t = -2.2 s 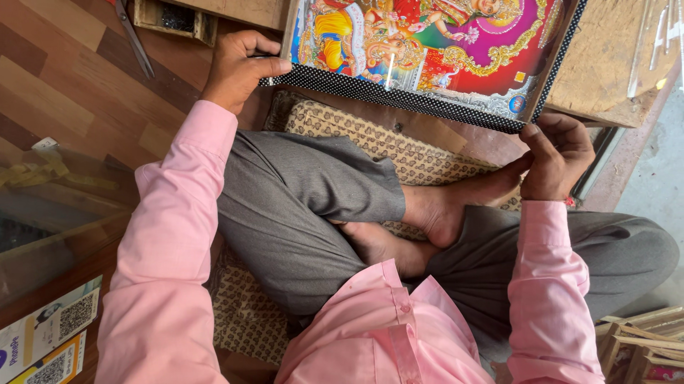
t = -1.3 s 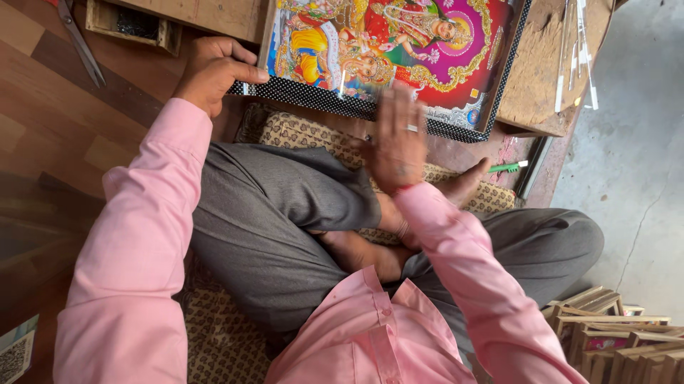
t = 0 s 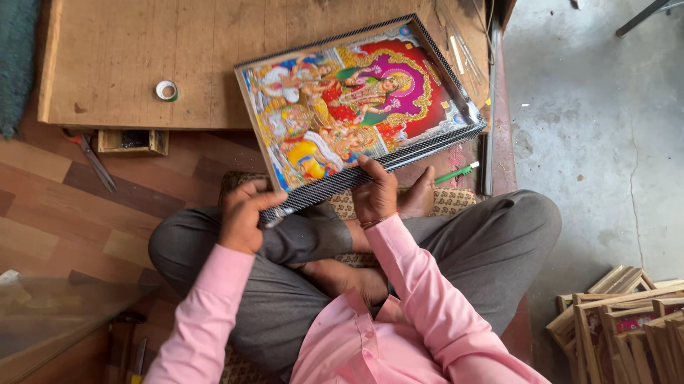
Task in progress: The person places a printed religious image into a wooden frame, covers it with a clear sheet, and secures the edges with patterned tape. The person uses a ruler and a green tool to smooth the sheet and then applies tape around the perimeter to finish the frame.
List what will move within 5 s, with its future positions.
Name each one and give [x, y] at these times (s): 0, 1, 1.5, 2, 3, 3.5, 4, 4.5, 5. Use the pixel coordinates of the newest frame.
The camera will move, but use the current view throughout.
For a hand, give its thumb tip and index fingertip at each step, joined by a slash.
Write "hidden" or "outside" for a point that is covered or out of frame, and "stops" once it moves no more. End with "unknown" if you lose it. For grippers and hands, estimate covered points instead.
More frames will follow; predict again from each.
framed religious picture: [358, 112] [341, 119] [374, 156] [384, 158] [380, 164] [371, 180] [371, 173] [379, 171] [374, 168]
black polka-dot tape roll: hidden [591, 98] [555, 132] [554, 141] [552, 154] stops
left hand: [280, 195]/[280, 186] [340, 147]/[342, 142] [387, 161]/[379, 137] [391, 129]/[377, 128] [384, 110]/[370, 116] [269, 74]/[254, 95] [247, 118]/[239, 122] [246, 114]/[239, 120] [247, 118]/[234, 121]
right hand: [364, 160]/[366, 151] [420, 129]/[406, 105] [412, 146]/[403, 132] [415, 139]/[422, 130] [388, 165]/[387, 145] [382, 184]/[380, 163] [378, 182]/[375, 161] [327, 182]/[316, 159] [313, 159]/[307, 140]

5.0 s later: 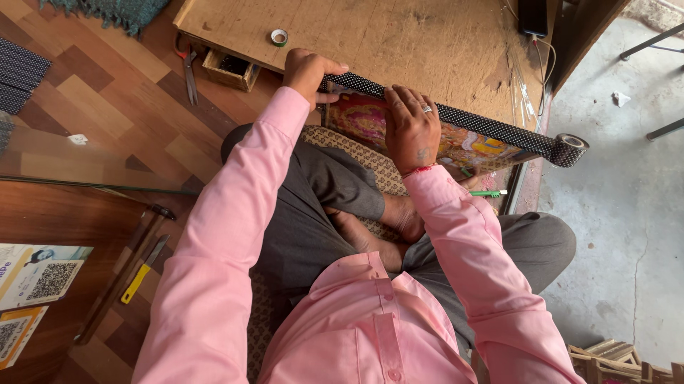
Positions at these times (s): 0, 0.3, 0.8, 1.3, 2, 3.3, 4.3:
black polka-dot tape roll: [569, 150] [569, 150] [569, 150] [569, 150] [568, 153] [562, 157] [569, 165]
left hand: [343, 67]/[332, 68] [341, 69]/[334, 67] [339, 56]/[337, 58] [393, 119]/[408, 78] [438, 142]/[464, 99] [511, 120]/[492, 116] [501, 133]/[501, 126]
right hand: [387, 105]/[390, 87] [390, 106]/[389, 87] [387, 107]/[386, 96] [490, 120]/[526, 94] [570, 140]/[567, 132] [552, 127]/[549, 135] [559, 130]/[556, 138]

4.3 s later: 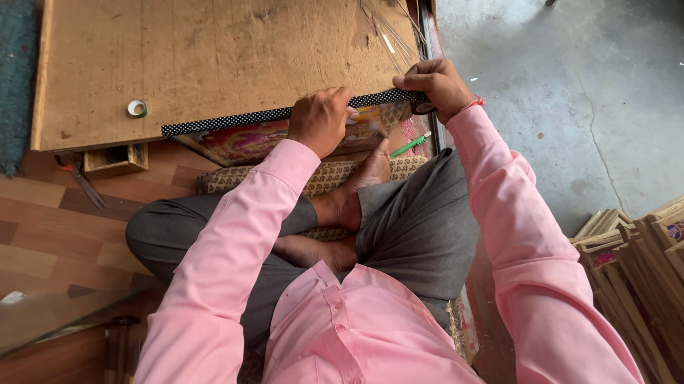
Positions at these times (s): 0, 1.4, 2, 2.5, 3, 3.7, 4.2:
framed religious picture: [294, 130] [294, 131] [281, 121] [290, 99] outside [277, 67] [282, 64]
black polka-dot tape roll: [423, 105] [414, 109] [417, 66] [426, 78] [395, 112] [363, 147] [353, 149]
left hand: [350, 107]/[346, 101] [356, 116]/[344, 106] [177, 119]/[158, 106] [175, 91]/[160, 72] [215, 102]/[209, 108] [211, 117]/[224, 120] [221, 114]/[233, 121]
right hand: [398, 79]/[402, 85] [410, 85]/[431, 71] [389, 65]/[406, 44] [334, 82]/[342, 69] [368, 5]/[370, 14] [356, 95]/[348, 100] [353, 111]/[347, 117]

